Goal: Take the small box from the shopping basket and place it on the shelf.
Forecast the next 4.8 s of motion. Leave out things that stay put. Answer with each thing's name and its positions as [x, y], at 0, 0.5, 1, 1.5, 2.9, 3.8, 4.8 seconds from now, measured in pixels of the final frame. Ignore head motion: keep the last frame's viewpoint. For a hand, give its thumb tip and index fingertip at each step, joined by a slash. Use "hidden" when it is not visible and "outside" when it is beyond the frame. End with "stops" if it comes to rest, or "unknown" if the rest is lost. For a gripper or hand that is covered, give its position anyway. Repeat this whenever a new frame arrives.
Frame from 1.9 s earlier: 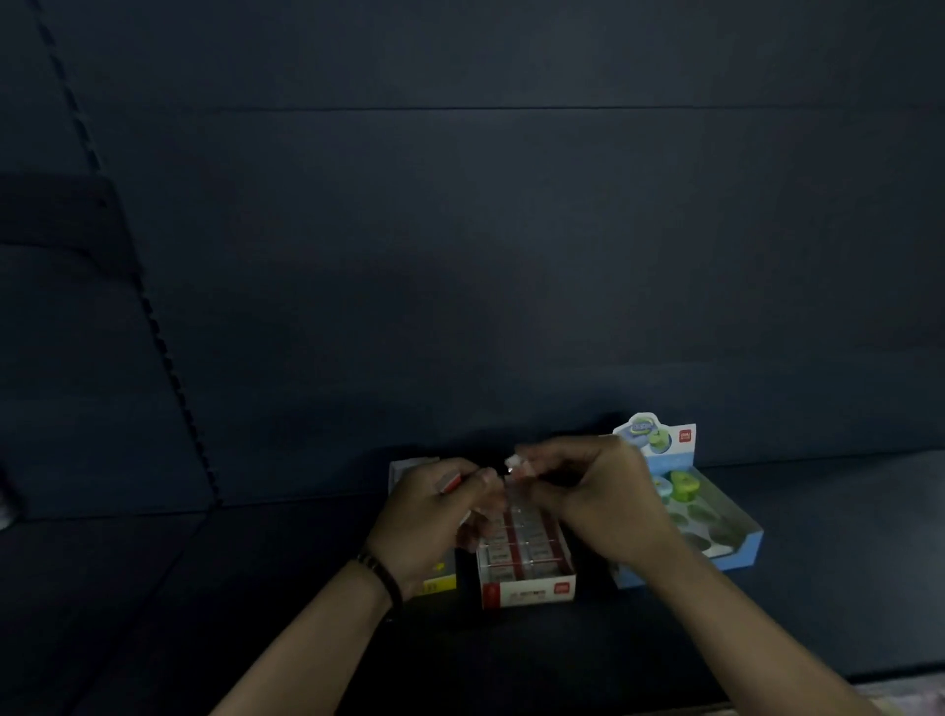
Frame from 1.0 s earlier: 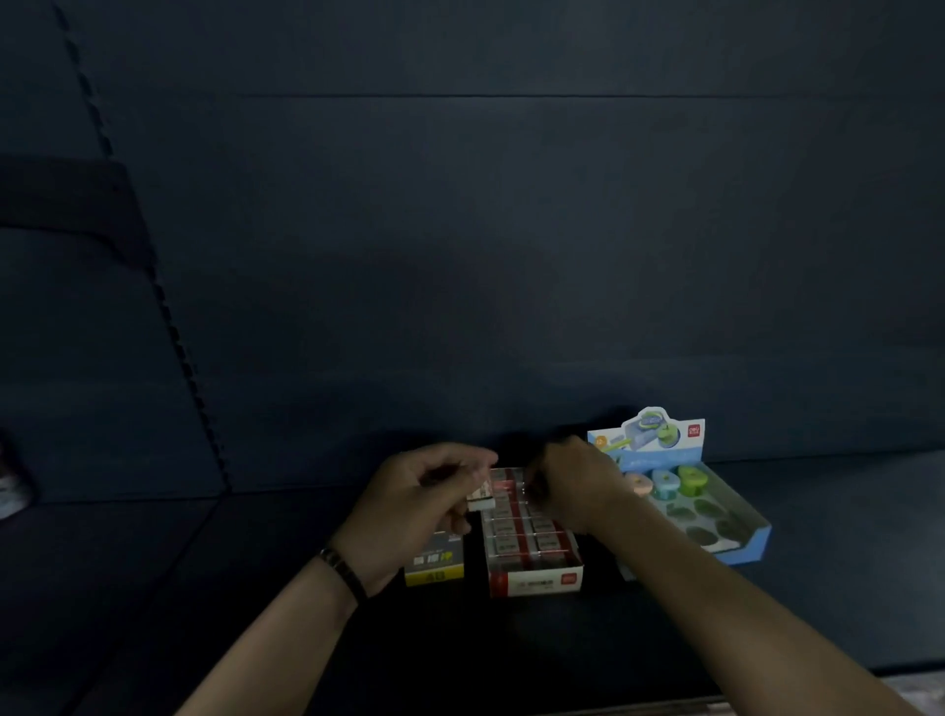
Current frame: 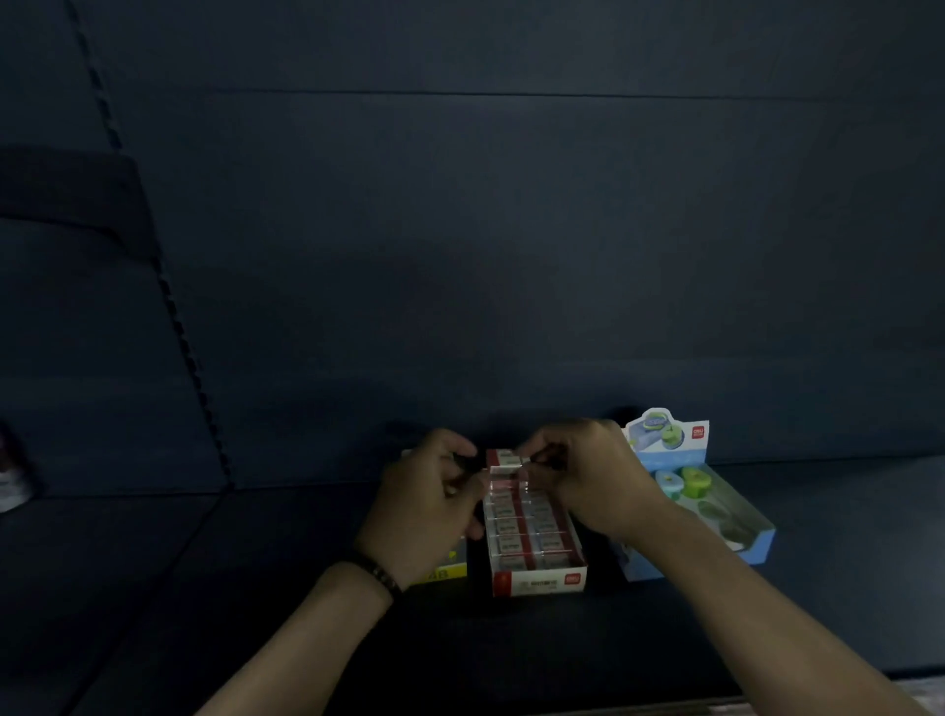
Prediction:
small red and white eraser box: [505, 459] [494, 477] [503, 458] [496, 495] hidden hidden hidden
left hand: [481, 472]/[478, 456] [480, 469]/[489, 454] [486, 463]/[486, 456] [512, 552]/[513, 564] unknown
right hand: [532, 470]/[521, 460] [512, 483]/[506, 461] [507, 486]/[500, 453] [524, 494]/[502, 494] unknown

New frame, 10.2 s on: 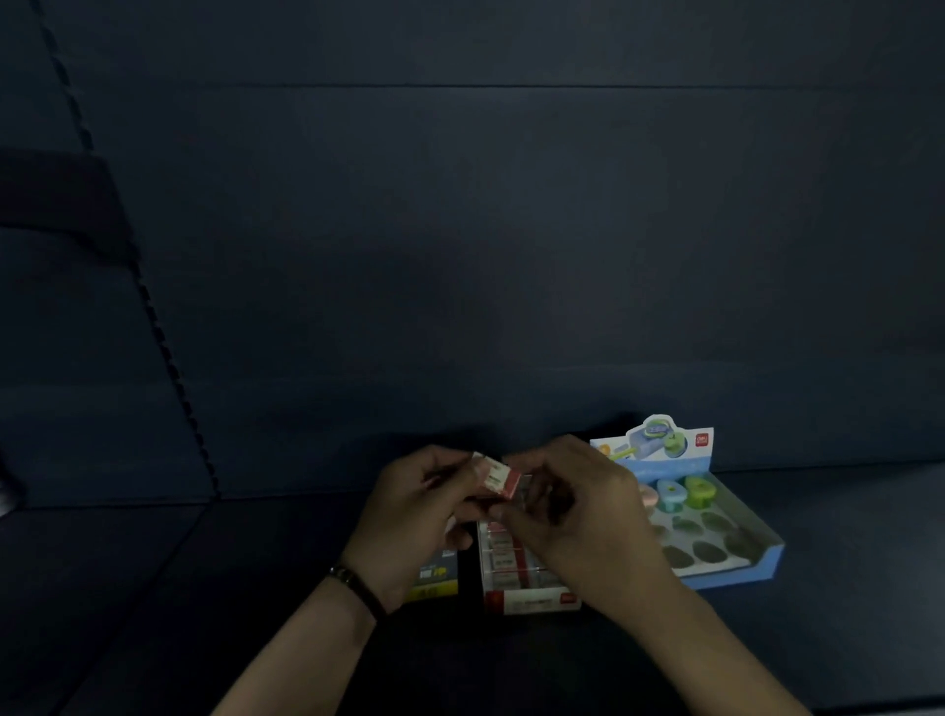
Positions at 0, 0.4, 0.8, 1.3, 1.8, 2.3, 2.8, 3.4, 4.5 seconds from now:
small red and white eraser box: [498, 477] [533, 477] [538, 521] [534, 527] hidden hidden hidden hidden hidden
bunch of small red and white eraser boxes: hidden [445, 515] [452, 471] [457, 473] [495, 491] [507, 539] hidden hidden hidden
left hand: [481, 463]/[488, 464] [467, 486]/[469, 475] [454, 480]/[466, 455] [450, 478]/[459, 454] [476, 482]/[475, 461] [519, 582]/[522, 575] [532, 585]/[519, 590] outside unknown
right hand: [502, 507]/[510, 474] [554, 495]/[550, 485] [557, 510]/[551, 510] [560, 512]/[548, 521] [516, 511]/[504, 480] [533, 537]/[515, 533] [540, 543]/[511, 536] outside unknown

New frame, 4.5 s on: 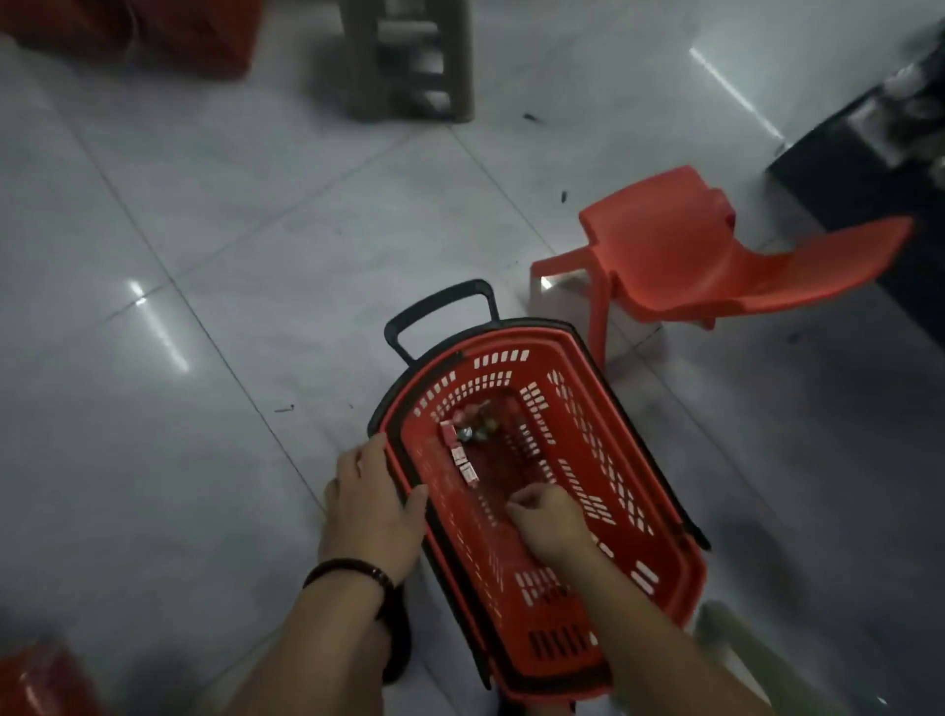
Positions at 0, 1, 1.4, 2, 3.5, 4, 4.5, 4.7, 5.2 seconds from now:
bunch of small red and white eraser boxes: [461, 459] [453, 452] [448, 440] [451, 426] [400, 386] hidden hidden hidden hidden
left hand: [424, 480]/[385, 433] [421, 451]/[371, 418] [422, 450]/[371, 416] [425, 449]/[376, 414] [412, 373]/[393, 354] unknown
right hand: [504, 508]/[508, 516] [451, 460]/[456, 468] [451, 455]/[453, 462] [443, 429]/[459, 433] [418, 447]/[424, 387] unknown

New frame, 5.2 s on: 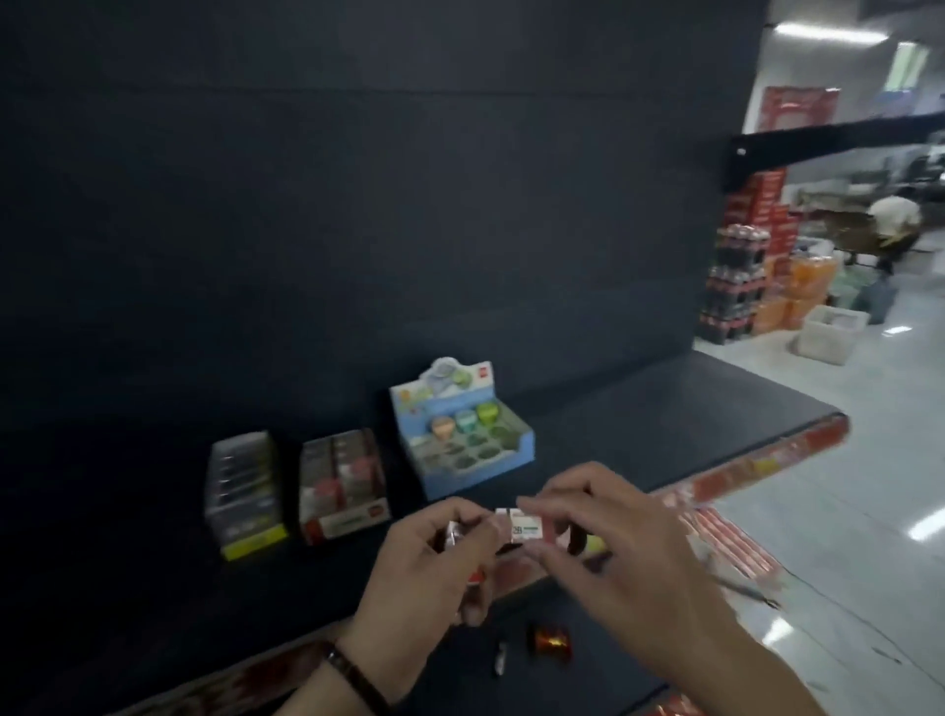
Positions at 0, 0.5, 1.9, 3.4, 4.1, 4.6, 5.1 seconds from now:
small red and white eraser box: [523, 526] [351, 463] hidden hidden hidden hidden hidden
small red and white eraser box: hidden hidden [281, 448] [257, 489] [290, 452] [341, 447] [352, 487]
bunch of small red and white eraser boxes: [462, 549] [270, 519] [264, 505] [230, 535] [269, 518] [244, 517] [263, 499]
left hand: [509, 522]/[506, 550] [296, 509]/[280, 494] [275, 449]/[294, 436] [244, 491]/[263, 459] [278, 460]/[292, 451] [286, 522]/[297, 482] [266, 492]/[277, 462]
right hand: [528, 553]/[521, 514] [372, 457]/[366, 456] [312, 460]/[299, 450] [347, 466]/[323, 469] [292, 481]/[296, 458] [352, 465]/[344, 453] [363, 480]/[350, 481]

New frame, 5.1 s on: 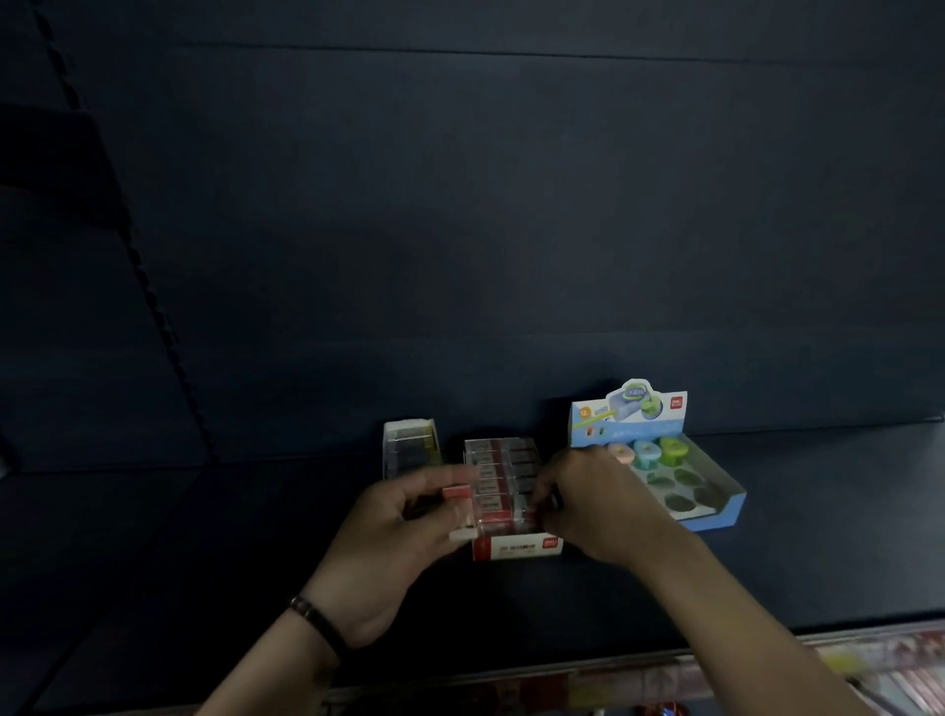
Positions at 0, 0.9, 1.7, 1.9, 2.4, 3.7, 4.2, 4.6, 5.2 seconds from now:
bunch of small red and white eraser boxes: [461, 514] [488, 487] [486, 528] [488, 525] hidden hidden hidden hidden hidden
left hand: [464, 507]/[477, 475] [462, 482]/[472, 453] [492, 535]/[487, 527] [488, 533]/[485, 522] [528, 584]/[529, 586] unknown
right hand: [544, 508]/[529, 505] [521, 502]/[505, 464] [517, 533]/[503, 538] [514, 539]/[489, 536] [661, 614]/[633, 574] unknown

